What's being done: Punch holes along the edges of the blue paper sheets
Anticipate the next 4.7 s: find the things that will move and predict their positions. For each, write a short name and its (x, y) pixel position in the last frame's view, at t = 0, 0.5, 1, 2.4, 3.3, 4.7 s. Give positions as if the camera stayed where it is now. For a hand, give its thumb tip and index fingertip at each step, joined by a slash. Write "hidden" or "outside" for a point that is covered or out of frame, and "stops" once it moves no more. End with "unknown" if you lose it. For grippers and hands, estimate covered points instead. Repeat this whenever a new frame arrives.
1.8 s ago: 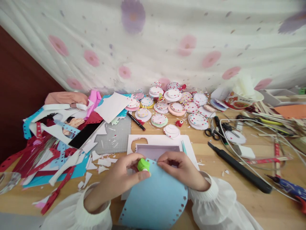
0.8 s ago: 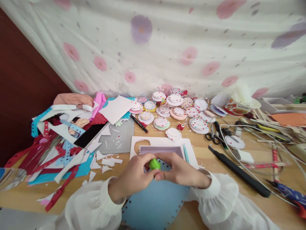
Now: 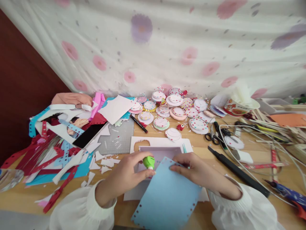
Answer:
light blue paper sheet: (167, 195) (169, 195) (166, 190) (173, 188) (175, 179) (169, 195)
small green hole punch: (149, 162) (151, 167) (151, 159) (146, 159) (153, 156) (160, 168)
left hand: (155, 171)/(155, 159) (152, 166)/(158, 162) (152, 159)/(158, 160) (149, 163)/(152, 159) (156, 159)/(158, 155) (163, 174)/(163, 166)
right hand: (170, 167)/(178, 174) (170, 167)/(177, 176) (169, 165)/(174, 173) (172, 161)/(180, 170) (168, 153)/(174, 161) (163, 182)/(155, 162)

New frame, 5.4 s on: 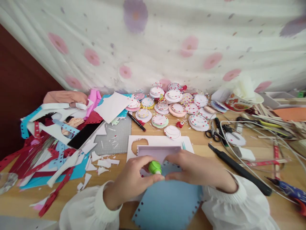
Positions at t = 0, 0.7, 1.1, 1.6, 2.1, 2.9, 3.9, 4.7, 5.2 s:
light blue paper sheet: (168, 199) (156, 184) (152, 198) (157, 211) (159, 184) (158, 187) (157, 185) (140, 195) (141, 192)
small green hole punch: (155, 168) (138, 165) (133, 178) (155, 172) (171, 144) (162, 151) (160, 154) (151, 172) (151, 169)
left hand: (162, 175)/(159, 167) (139, 170)/(143, 161) (137, 189)/(141, 174) (162, 190)/(166, 169) (153, 159)/(154, 145) (150, 156)/(150, 151) (151, 157)/(151, 153) (145, 164)/(149, 159) (146, 162)/(148, 155)
right hand: (167, 178)/(165, 169) (173, 163)/(176, 170) (175, 175)/(169, 171) (162, 184)/(149, 173) (166, 146)/(168, 138) (160, 155)/(155, 149) (159, 156)/(156, 154) (149, 186)/(149, 174) (148, 178)/(150, 175)

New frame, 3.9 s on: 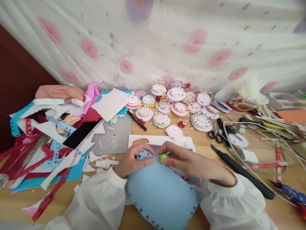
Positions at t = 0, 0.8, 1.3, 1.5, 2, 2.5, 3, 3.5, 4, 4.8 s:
light blue paper sheet: (160, 190) (142, 203) (144, 199) (150, 198) (151, 197) (153, 197) (161, 210) (166, 206) (164, 206) (157, 210)
small green hole punch: (164, 158) (154, 177) (155, 175) (156, 170) (157, 169) (158, 168) (162, 176) (162, 174) (166, 175) (166, 172)
left hand: (153, 160)/(153, 155) (147, 168)/(151, 163) (148, 165)/(151, 158) (149, 162)/(151, 157) (149, 163)/(151, 159) (149, 161)/(152, 150) (169, 204)/(155, 180) (169, 197)/(154, 177) (154, 184)/(143, 182) (151, 182)/(148, 183)
right hand: (163, 160)/(160, 158) (152, 193)/(152, 179) (151, 184)/(153, 180) (152, 179)/(153, 175) (151, 177)/(154, 174) (154, 177)/(159, 174) (161, 187)/(159, 183) (164, 183)/(161, 179) (163, 189)/(164, 181) (163, 184)/(166, 179)

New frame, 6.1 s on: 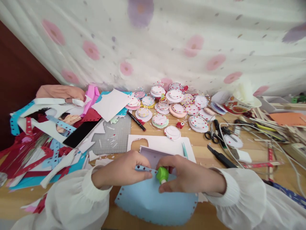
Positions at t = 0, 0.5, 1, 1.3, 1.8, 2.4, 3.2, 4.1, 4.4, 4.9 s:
light blue paper sheet: (157, 198) (161, 199) (164, 203) (164, 203) (160, 203) (154, 200) (156, 199) (157, 199) stops
small green hole punch: (163, 174) (161, 175) (163, 176) (163, 174) (161, 173) (167, 166) (164, 176) stops
left hand: (152, 175)/(148, 178) (157, 186)/(160, 165) (167, 201)/(168, 158) (168, 198)/(170, 159) (168, 197)/(166, 162) (150, 177)/(148, 178) (154, 174)/(153, 177) (156, 172)/(154, 176) (156, 172)/(154, 177) (160, 189)/(163, 165)
right hand: (160, 193)/(159, 179) (159, 188)/(159, 180) (163, 186)/(153, 176) (165, 184)/(155, 177) (161, 184)/(153, 176) (163, 177)/(161, 171) (163, 191)/(158, 176) (162, 190)/(163, 178) (162, 190)/(163, 179) (161, 187)/(160, 176)

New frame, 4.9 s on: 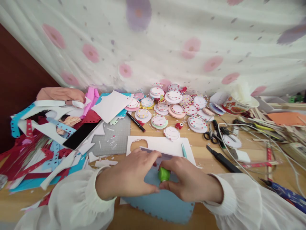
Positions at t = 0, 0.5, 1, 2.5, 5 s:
light blue paper sheet: (158, 199) (159, 201) (158, 198) (151, 199) (154, 200)
left hand: (159, 189)/(162, 165) (159, 192)/(164, 166) (157, 184)/(166, 159) (150, 179)/(156, 172) unknown
right hand: (161, 187)/(159, 177) (162, 188)/(164, 181) (161, 186)/(163, 177) (165, 182)/(160, 172) (162, 184)/(158, 172)

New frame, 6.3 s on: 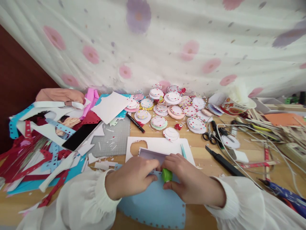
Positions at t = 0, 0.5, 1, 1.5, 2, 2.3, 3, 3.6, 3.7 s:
light blue paper sheet: (152, 199) (151, 200) (150, 200) (151, 196) (136, 205) (133, 203) (119, 169) (154, 197) (156, 196)
small green hole punch: (167, 175) (166, 175) (166, 175) (174, 161) (184, 166) (206, 186) (160, 151) (206, 162) (207, 162)
shallow pale lilac box: (159, 159) (159, 159) (159, 159) (159, 159) (159, 159) (159, 159) (138, 141) (135, 139) (135, 139)
right hand: (165, 186)/(162, 176) (164, 187)/(157, 172) (164, 184)/(157, 173) (172, 168)/(169, 165) (186, 170)/(177, 168) (205, 189)/(196, 173) (162, 152)/(156, 149) (202, 164)/(206, 158) (203, 165)/(209, 157)

